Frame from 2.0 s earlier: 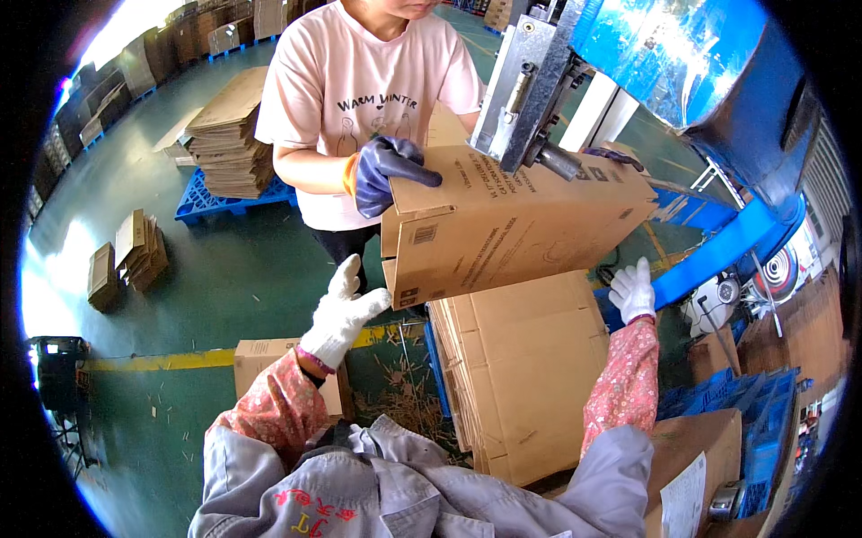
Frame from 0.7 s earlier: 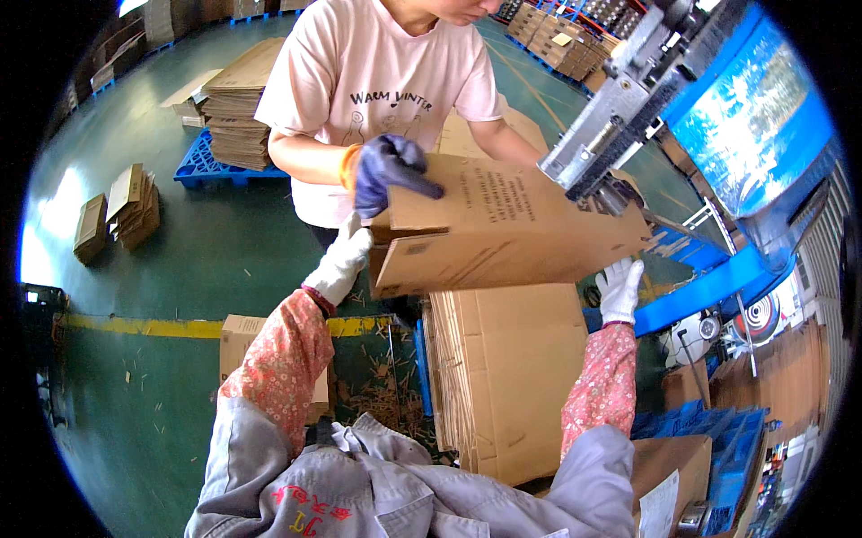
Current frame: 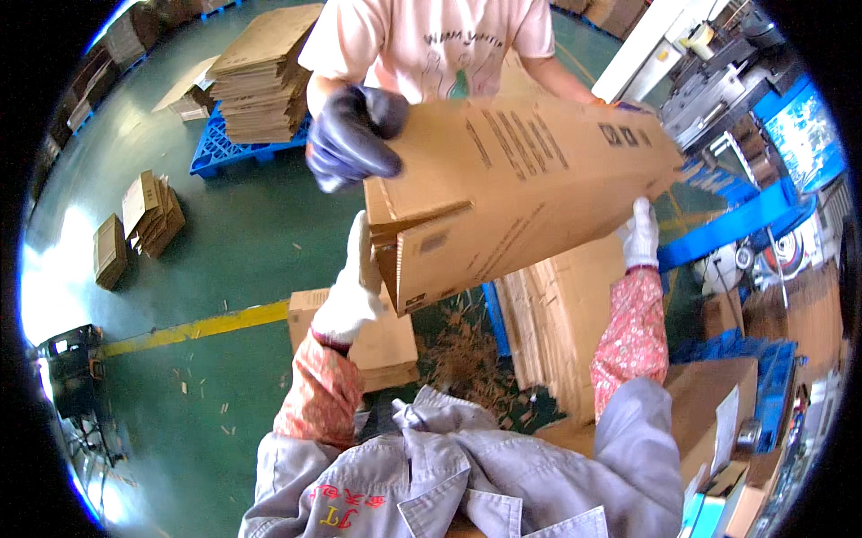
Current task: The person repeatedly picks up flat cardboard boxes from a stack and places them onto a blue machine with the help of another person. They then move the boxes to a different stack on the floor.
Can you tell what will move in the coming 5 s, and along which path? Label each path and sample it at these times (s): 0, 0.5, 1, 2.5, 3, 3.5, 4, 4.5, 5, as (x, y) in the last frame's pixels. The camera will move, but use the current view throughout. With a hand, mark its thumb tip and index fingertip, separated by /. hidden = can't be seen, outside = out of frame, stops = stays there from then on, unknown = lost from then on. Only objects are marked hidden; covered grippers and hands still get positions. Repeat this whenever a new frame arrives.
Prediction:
printed brown cardboard box: (512, 195) (324, 248) (345, 317) (384, 309) stops
printed brown cardboard box: (579, 316) (579, 316) hidden (689, 250) (697, 228) (753, 209) (727, 193) (721, 201) (735, 195)
left hand: (388, 285)/(368, 213) (246, 302)/(250, 285) (334, 359)/(320, 329) (607, 243)/(602, 233) (636, 235)/(624, 223) (665, 190)/(657, 183) (643, 209)/(616, 173) (602, 225)/(584, 197) (556, 250)/(538, 236)
right hand: (642, 199)/(638, 192) (445, 253)/(442, 252) (393, 326)/(402, 332) (712, 224)/(701, 236) (705, 249)/(693, 260) (747, 216)/(732, 205) (719, 167)/(713, 165) (733, 171)/(725, 178) (727, 223)/(706, 224)

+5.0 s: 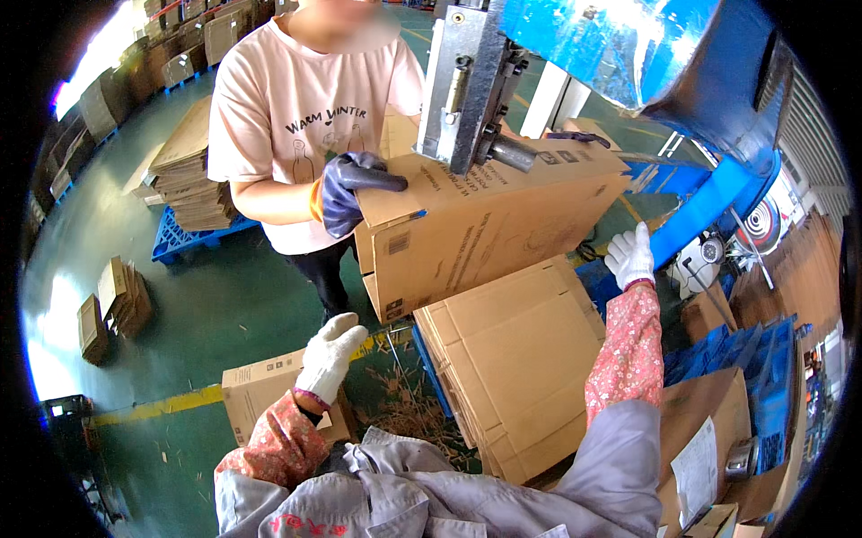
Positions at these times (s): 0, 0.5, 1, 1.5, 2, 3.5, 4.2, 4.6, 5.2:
printed brown cardboard box: (492, 222) (492, 222) (492, 222) (424, 244) (181, 311) (262, 415) stops
printed brown cardboard box: (519, 356) (519, 356) (519, 356) (519, 356) (519, 356) (519, 356) (446, 288) (471, 276) (469, 226)
left hand: (360, 333)/(354, 317) (391, 334)/(379, 319) (356, 322)/(318, 289) (296, 288)/(313, 274) (218, 351)/(217, 326) (275, 427)/(258, 411) (391, 390)/(396, 376) (337, 261)/(378, 258) (328, 333)/(320, 278)
right hand: (645, 223)/(623, 232) (668, 204)/(640, 209) (663, 194)/(638, 194) (595, 214)/(578, 205) (473, 241)/(478, 225) (468, 463)/(445, 462) (487, 360)/(487, 357) (640, 219)/(635, 217) (600, 158)/(620, 157)

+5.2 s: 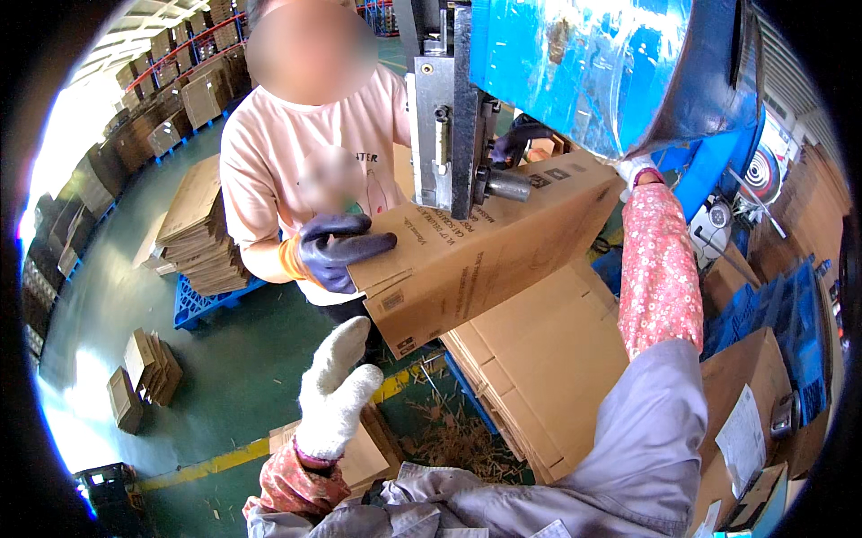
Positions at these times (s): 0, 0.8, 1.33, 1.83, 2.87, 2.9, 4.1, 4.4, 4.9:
printed brown cardboard box: (485, 249) (488, 260) (488, 260) (488, 260) (263, 368) (251, 379) (339, 450) stops
left hand: (374, 375)/(356, 326) (364, 403)/(363, 385) (395, 414)/(394, 398) (388, 390)/(354, 361) (232, 438)/(230, 410) (223, 449)/(221, 417) (304, 481)/(293, 479) (359, 473)/(342, 456) (403, 460)/(394, 430)
right hand: (594, 156)/(613, 150) (648, 236)/(632, 249) (660, 246)/(636, 253) (651, 234)/(630, 237) (426, 322)/(442, 295) (414, 332)/(431, 304) (441, 456)/(437, 460) (532, 473)/(507, 476) (541, 451)/(529, 448)

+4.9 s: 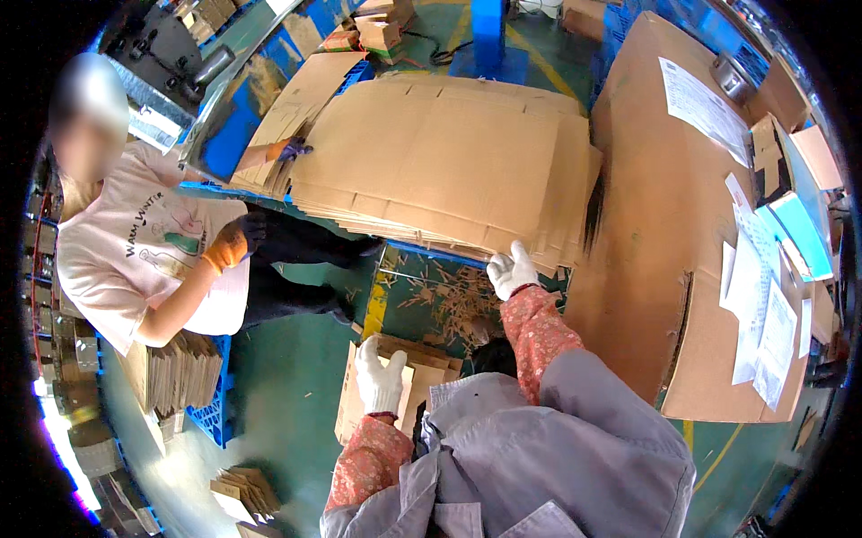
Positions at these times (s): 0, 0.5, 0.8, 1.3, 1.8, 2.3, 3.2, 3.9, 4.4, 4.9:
printed brown cardboard box: (424, 155) (400, 157) (391, 133) (335, 183) (311, 200) (311, 144) (285, 122) (263, 118) stops
left hand: (402, 356)/(373, 339) (437, 262)/(437, 233) (436, 258)/(433, 235) (388, 246)/(374, 242) (277, 276)/(285, 262) (226, 244)/(244, 232) (213, 252)/(220, 241) (330, 345)/(332, 338) (312, 299)/(295, 303) (285, 297)/(261, 310)
right hand: (517, 245)/(506, 251) (464, 258)/(456, 267) (466, 248)/(457, 260) (513, 114)/(509, 110) (413, 54)/(420, 61) outside outside outside/(441, 6) outside/(419, 12) outside/(406, 13)

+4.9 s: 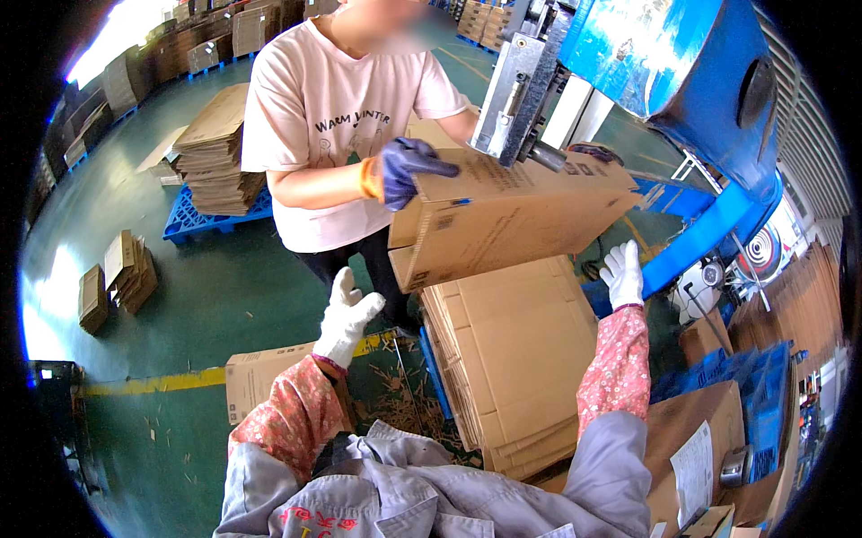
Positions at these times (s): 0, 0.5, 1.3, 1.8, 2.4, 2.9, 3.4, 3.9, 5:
printed brown cardboard box: (512, 215) (424, 228) (207, 295) (280, 385) (271, 378) stops
printed brown cardboard box: (512, 350) (512, 350) (512, 350) (512, 350) (512, 350) (460, 297) (470, 273) (530, 242) (505, 221)
left hand: (379, 296)/(347, 270) (297, 257)/(310, 250) (172, 347)/(173, 331) (256, 423)/(250, 423) (256, 417)/(245, 409) (418, 400)/(443, 376) (406, 383)/(429, 357) (445, 218)/(459, 210) (404, 264)/(388, 224)
right hand: (637, 246)/(622, 247) (576, 233)/(572, 223) (323, 297)/(339, 281) (334, 398)/(350, 404) (450, 444)/(434, 445) (466, 384)/(461, 388) (448, 366)/(441, 361) (681, 239)/(685, 239) (613, 165)/(634, 173)

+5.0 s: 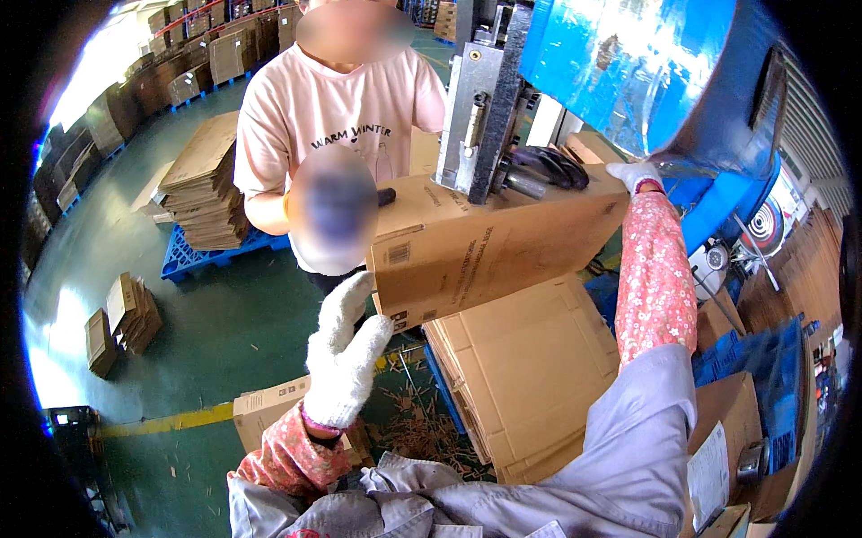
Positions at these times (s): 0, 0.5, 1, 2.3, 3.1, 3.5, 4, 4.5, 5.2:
printed brown cardboard box: (498, 242) (497, 241) (505, 244) (505, 244) (402, 266) (322, 297) (231, 361) (289, 414) (293, 425)
printed brown cardboard box: (525, 370) (525, 370) (525, 370) (525, 370) (525, 370) (525, 370) (525, 370) (510, 350) (489, 323)
left hand: (383, 325)/(364, 279) (393, 347)/(378, 304) (362, 365)/(347, 328) (346, 374)/(345, 367) (276, 308)/(288, 290) (244, 387)/(249, 331) (218, 414)/(214, 399) (267, 455)/(267, 458) (339, 450)/(329, 422)
right hand: (609, 166)/(631, 171) (611, 167)/(634, 172) (651, 174)/(656, 181) (607, 288)/(591, 294) (593, 243)/(580, 227) (500, 254)/(515, 235) (341, 359)/(356, 342) (341, 423)/(365, 415) (489, 456)/(475, 447)

